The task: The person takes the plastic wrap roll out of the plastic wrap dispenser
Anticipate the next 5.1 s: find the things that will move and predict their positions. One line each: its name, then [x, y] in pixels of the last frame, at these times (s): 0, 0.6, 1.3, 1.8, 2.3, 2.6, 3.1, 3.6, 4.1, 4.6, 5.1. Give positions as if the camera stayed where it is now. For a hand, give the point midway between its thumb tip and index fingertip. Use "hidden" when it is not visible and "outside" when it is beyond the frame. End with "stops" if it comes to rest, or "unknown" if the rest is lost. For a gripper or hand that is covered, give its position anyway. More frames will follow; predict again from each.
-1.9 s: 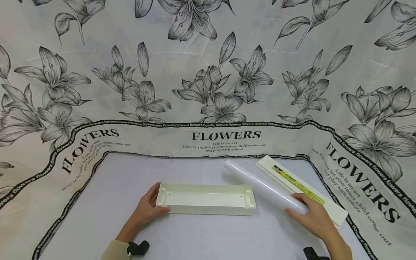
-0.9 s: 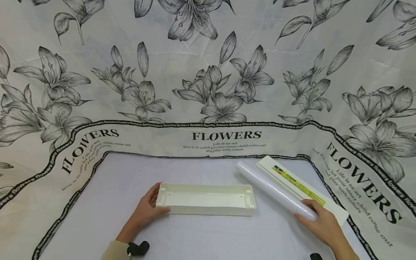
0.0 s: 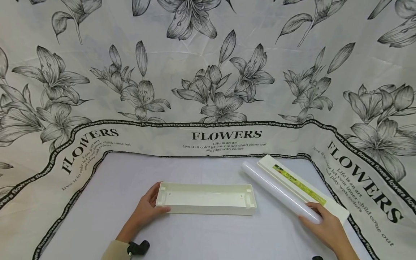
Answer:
right hand: [307, 209] [308, 211] [309, 212] [309, 214] [310, 216] stops

